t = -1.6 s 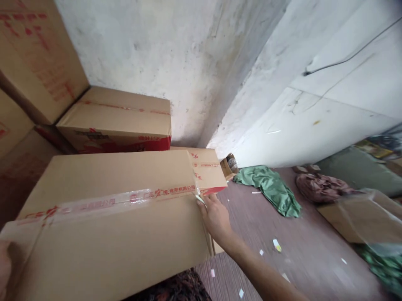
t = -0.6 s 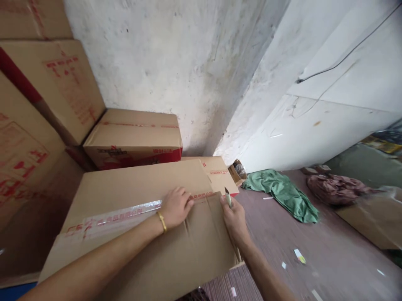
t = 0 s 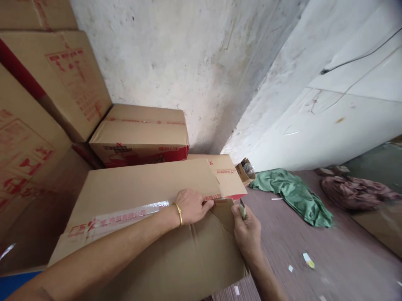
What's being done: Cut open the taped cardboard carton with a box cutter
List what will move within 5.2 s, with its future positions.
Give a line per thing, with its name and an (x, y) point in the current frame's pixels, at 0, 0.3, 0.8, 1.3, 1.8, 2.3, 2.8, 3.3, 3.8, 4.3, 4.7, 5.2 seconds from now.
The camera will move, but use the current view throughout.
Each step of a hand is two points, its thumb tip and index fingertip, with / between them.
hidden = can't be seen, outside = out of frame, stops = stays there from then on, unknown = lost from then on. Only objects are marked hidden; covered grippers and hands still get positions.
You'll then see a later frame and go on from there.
taped cardboard carton of white and yellow packs: (154, 222) (154, 222) (158, 225) (157, 232) (159, 228) (158, 227) (156, 230) (154, 226) (156, 222) (155, 215) (153, 213) (153, 212)
pale green box cutter: (242, 210) (247, 214) (210, 196) (190, 207) (191, 207) (191, 208) (185, 204) (187, 204) (186, 202) (182, 198) (184, 196) (180, 195)
left hand: (211, 200)/(201, 208) (212, 204)/(202, 212) (204, 212)/(203, 211) (115, 227)/(106, 233) (76, 241)/(77, 237) (82, 226)/(76, 248) (113, 222)/(94, 244) (107, 223)/(103, 236) (112, 217)/(109, 231) unknown
right hand: (234, 206)/(234, 217) (236, 208)/(235, 221) (212, 198)/(209, 202) (193, 208)/(195, 213) (190, 207)/(192, 214) (188, 208)/(191, 216) (187, 206)/(188, 213) (187, 203)/(188, 212) (187, 202)/(187, 209) (185, 200)/(185, 206) (186, 197)/(184, 204) (182, 196)/(182, 202)

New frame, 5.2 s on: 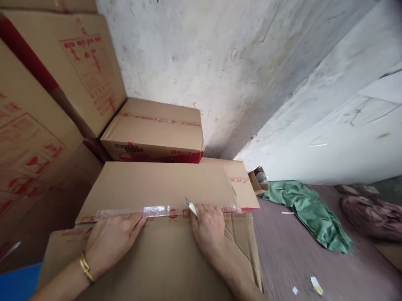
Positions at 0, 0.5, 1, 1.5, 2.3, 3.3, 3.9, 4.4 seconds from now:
taped cardboard carton of white and yellow packs: (162, 224) (161, 222) (162, 224) (161, 220) (162, 219) (160, 219) (159, 218) (160, 279)
pale green box cutter: (192, 208) (193, 213) (185, 205) (183, 208) (179, 209) (184, 206) (194, 218) outside
left hand: (145, 217)/(141, 223) (142, 220)/(141, 221) (152, 211)/(147, 218) (149, 213)/(145, 220) (146, 220)/(147, 226) (181, 213)/(174, 213) (182, 219)/(178, 220) outside
right hand: (194, 210)/(194, 217) (195, 212)/(194, 216) (186, 208)/(185, 213) (184, 208)/(183, 214) (177, 209)/(179, 213) (183, 206)/(181, 211) (189, 210)/(190, 222) (370, 281)/(320, 267)

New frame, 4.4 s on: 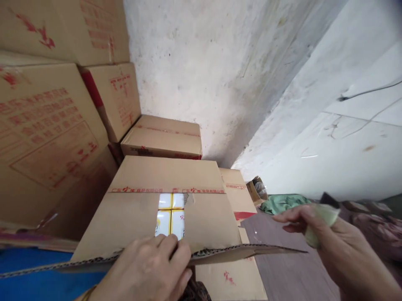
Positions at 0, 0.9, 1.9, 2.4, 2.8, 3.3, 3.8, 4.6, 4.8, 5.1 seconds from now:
taped cardboard carton of white and yellow packs: (166, 209) (170, 241) (150, 242) (158, 251) (168, 252) (177, 248) (175, 242) (171, 239) (171, 238) (167, 242)
pale green box cutter: (323, 217) (249, 278) outside (231, 198) (255, 255) (236, 281) outside outside outside outside
left hand: (183, 257)/(181, 266) outside (92, 295)/(95, 282) (123, 292)/(101, 274) (128, 259)/(119, 237) (127, 257)/(121, 240) (130, 270)/(121, 250) (150, 242)/(144, 224) (158, 235)/(154, 218) (153, 238)/(148, 219)
right hand: (289, 207)/(274, 216) (245, 277)/(235, 260) outside (226, 200)/(226, 205) (244, 243)/(240, 247) (228, 280)/(218, 278) outside/(156, 297) outside outside outside

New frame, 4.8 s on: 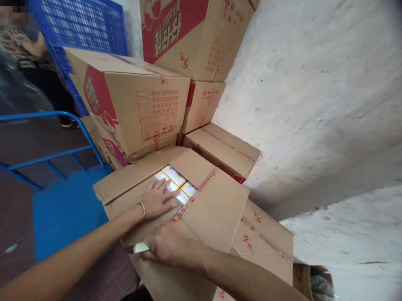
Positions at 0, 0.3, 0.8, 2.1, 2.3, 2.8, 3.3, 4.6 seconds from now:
taped cardboard carton of white and yellow packs: (182, 213) (179, 213) (176, 205) (175, 203) (173, 204) (175, 215) (186, 230) (167, 217)
pale green box cutter: (139, 247) (140, 252) (158, 217) (230, 160) (285, 167) (296, 181) (353, 208) outside
left hand: (176, 204)/(180, 192) (172, 203)/(176, 190) (192, 173)/(197, 169) (207, 170)/(208, 165) (207, 170)/(207, 164) (205, 229)/(198, 224) (186, 252)/(183, 243) outside/(146, 299)
right hand: (138, 260)/(150, 250) (138, 262)/(150, 250) (161, 222)/(166, 220) (239, 156)/(234, 164) (277, 160)/(263, 166) (299, 175)/(285, 176) (349, 198)/(318, 187) outside/(214, 291)

